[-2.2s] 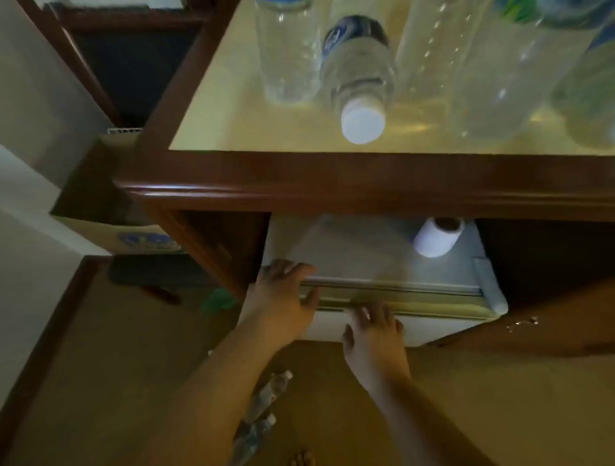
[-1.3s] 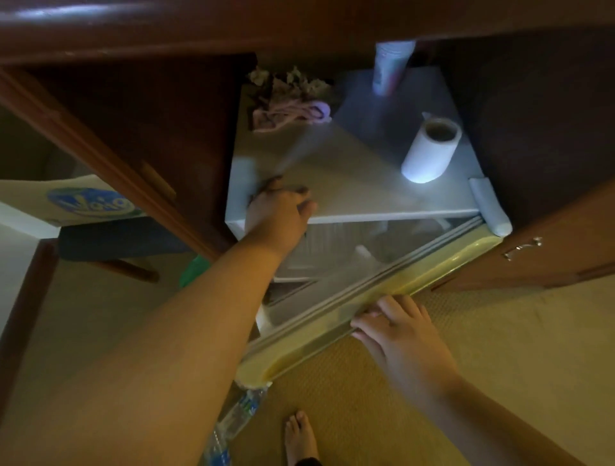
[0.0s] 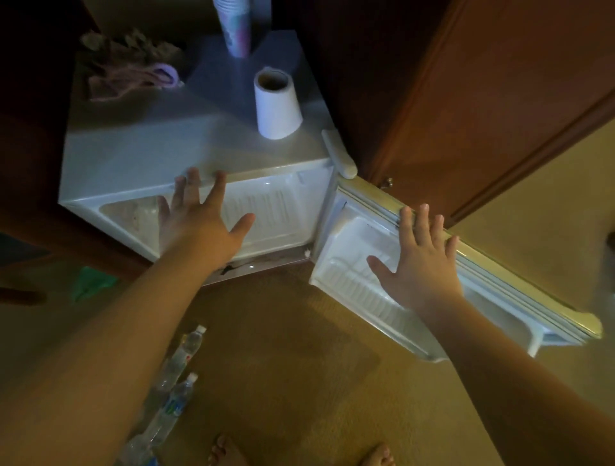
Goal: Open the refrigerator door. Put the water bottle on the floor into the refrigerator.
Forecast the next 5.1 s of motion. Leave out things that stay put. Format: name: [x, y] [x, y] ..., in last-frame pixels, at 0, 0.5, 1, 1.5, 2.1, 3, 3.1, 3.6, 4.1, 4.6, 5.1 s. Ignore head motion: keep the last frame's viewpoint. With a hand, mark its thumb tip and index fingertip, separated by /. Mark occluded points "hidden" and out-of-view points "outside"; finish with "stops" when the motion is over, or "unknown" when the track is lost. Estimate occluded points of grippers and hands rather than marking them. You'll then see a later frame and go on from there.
mini refrigerator door: [442, 283] [443, 278] [323, 235] stops
water bottle with blue OK label: hidden hidden [91, 440] [91, 440] [115, 420] [142, 314] [152, 310] [185, 288] [200, 287] [206, 281] [232, 225]
water bottle with red logo label: [181, 357] [181, 357] [181, 357] [181, 357] [179, 361] [206, 278] [214, 259] [251, 198] [272, 184] [275, 182] [275, 187]
left hand: [250, 211]/[219, 168] [244, 220]/[213, 170] outside [88, 462]/[75, 458] [106, 418]/[94, 418] [131, 304]/[122, 308] [146, 297]/[136, 296] [182, 276]/[181, 267] [195, 276]/[195, 266] [207, 260]/[205, 252] [229, 203]/[222, 202]
right hand: [369, 250]/[408, 205] [369, 253]/[410, 206] [188, 378]/[171, 333] [170, 398]/[141, 383] [197, 347]/[177, 339] [194, 276]/[204, 264] [202, 254]/[209, 248] [241, 186]/[254, 179] [267, 165]/[276, 171] [265, 167]/[281, 164] [266, 207]/[275, 189]

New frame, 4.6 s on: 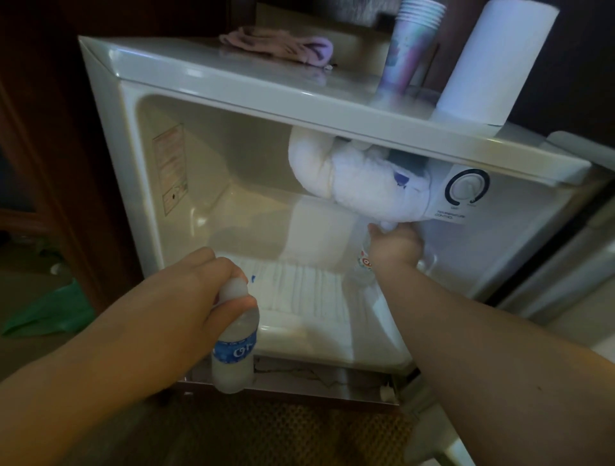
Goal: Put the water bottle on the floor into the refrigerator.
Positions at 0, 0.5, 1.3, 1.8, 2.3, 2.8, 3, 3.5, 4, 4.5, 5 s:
water bottle with blue OK label: [234, 344] [308, 270] [346, 251] [348, 254] [344, 247] stops
water bottle with red logo label: [368, 256] [379, 251] stops
water bottle with blue-green label: outside outside outside outside outside outside outside outside outside [232, 338] [309, 260]
water bottle with blue-green label: outside outside outside outside outside outside outside outside outside [101, 366] [222, 269]
left hand: [257, 294]/[257, 282] [322, 230]/[307, 230] [354, 225]/[357, 225] [365, 220]/[359, 210] [320, 272]/[311, 253] outside outside outside outside [85, 347]/[73, 344] [239, 244]/[225, 238]
right hand: [371, 221]/[391, 228] [369, 266]/[388, 246] [299, 372]/[322, 318] [296, 380]/[321, 318] [296, 361]/[314, 320] outside outside outside outside [223, 310]/[229, 290] [315, 231]/[325, 225]

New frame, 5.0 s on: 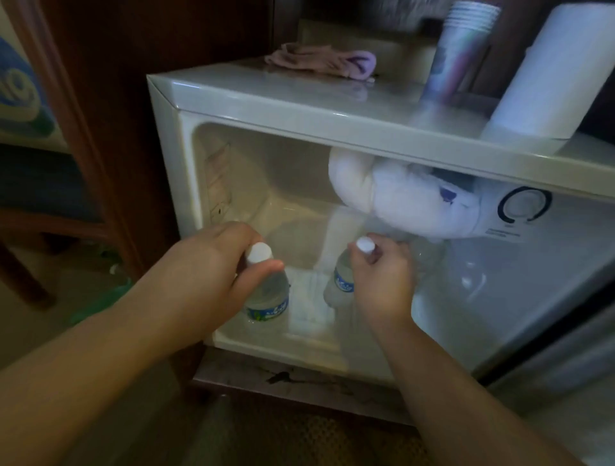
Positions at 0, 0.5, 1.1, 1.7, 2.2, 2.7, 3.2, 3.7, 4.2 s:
water bottle with blue-green label: [346, 274] [345, 258] stops
water bottle with blue-green label: [266, 290] [279, 287] [299, 264] [320, 258] [322, 260] [319, 255] stops
left hand: [283, 265]/[268, 256] [295, 250]/[280, 247] [311, 227]/[295, 220] [326, 223]/[319, 213] [331, 221]/[324, 207] [162, 330]/[164, 320] outside outside outside
right hand: [354, 246]/[363, 240] [355, 230]/[364, 229] [308, 339]/[312, 311] [308, 338]/[311, 308] [308, 338]/[311, 311] [284, 347]/[272, 330] outside outside outside

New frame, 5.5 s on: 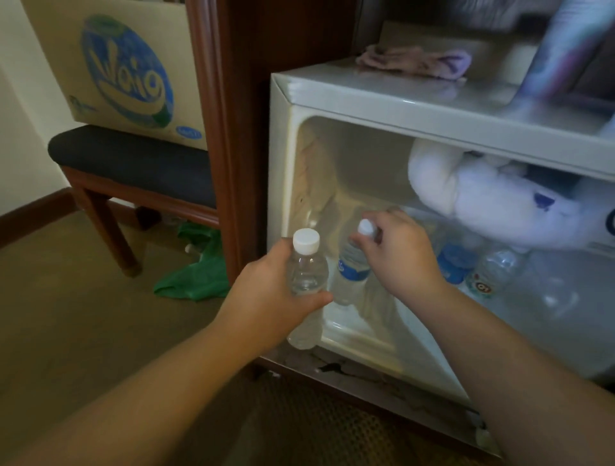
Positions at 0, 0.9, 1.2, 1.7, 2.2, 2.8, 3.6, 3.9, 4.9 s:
water bottle with blue-green label: [382, 254] [382, 254] [382, 254] [382, 254] [382, 254] [387, 257] [388, 256] [388, 256] [393, 243]
water bottle with white label: [307, 288] [333, 251] [339, 236] [341, 231] [342, 232] [334, 226] [335, 230] [332, 238] [332, 238]
water bottle with blue label: [353, 266] [352, 243] [361, 242] stops
left hand: [334, 294]/[310, 243] [356, 262]/[332, 231] [355, 246]/[336, 216] [346, 241]/[333, 216] [354, 242]/[324, 220] [346, 234]/[325, 238] [342, 240]/[317, 252] [338, 278]/[340, 275] [286, 312]/[287, 300]
right hand: [355, 237]/[362, 226] [366, 237]/[365, 207] [358, 336]/[353, 303] [350, 358]/[352, 307] [350, 355]/[354, 306] [372, 278]/[388, 282] [380, 277]/[387, 287] [385, 272]/[398, 272] [345, 277]/[347, 276]

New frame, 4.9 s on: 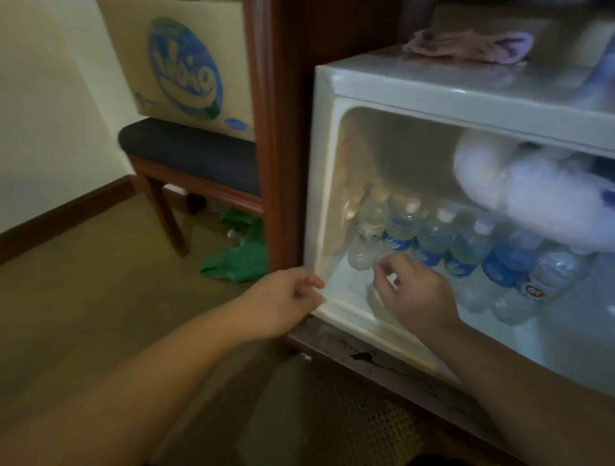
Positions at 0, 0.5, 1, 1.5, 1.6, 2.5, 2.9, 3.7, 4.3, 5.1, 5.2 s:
water bottle with white-green label: hidden outside outside outside outside [65, 456] [238, 400] [432, 280] [408, 260] stops
water bottle with blue-green label: hidden hidden outside outside outside outside [137, 397] [387, 255] [367, 254] [361, 257] [361, 257]
left hand: [322, 297]/[324, 286] outside outside outside outside outside [121, 379]/[124, 363] [404, 219]/[404, 207] [377, 217]/[381, 215] [371, 220]/[382, 208] [371, 224]/[382, 207]
right hand: [382, 269]/[384, 268] [132, 386]/[117, 359] outside outside outside/[36, 454] outside/[100, 440] [220, 372]/[225, 353] [441, 248]/[445, 237] [406, 222]/[408, 211] [417, 222]/[422, 214] [412, 220]/[416, 211]

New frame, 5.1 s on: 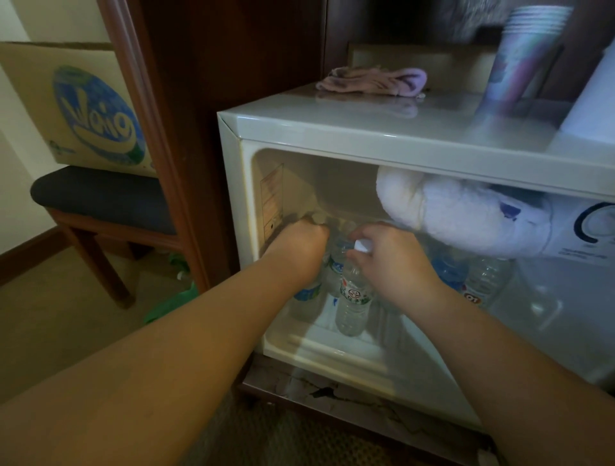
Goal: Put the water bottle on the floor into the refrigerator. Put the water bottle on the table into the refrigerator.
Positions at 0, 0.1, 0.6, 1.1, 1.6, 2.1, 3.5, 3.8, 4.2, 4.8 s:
water bottle with white-green label: [354, 291] [351, 289] [335, 287] [339, 280] stops
water bottle with blue-green label: hidden hidden hidden hidden hidden hidden hidden outside [354, 395] [343, 358]
water bottle with navy label: hidden hidden hidden hidden hidden hidden hidden hidden [428, 367] [402, 298]
left hand: [309, 251]/[320, 237] [309, 255]/[319, 236] [283, 294]/[287, 271] [191, 300]/[190, 278] unknown
right hand: [349, 249]/[354, 240] [344, 248]/[349, 238] [329, 250]/[333, 240] [324, 283]/[333, 254] unknown

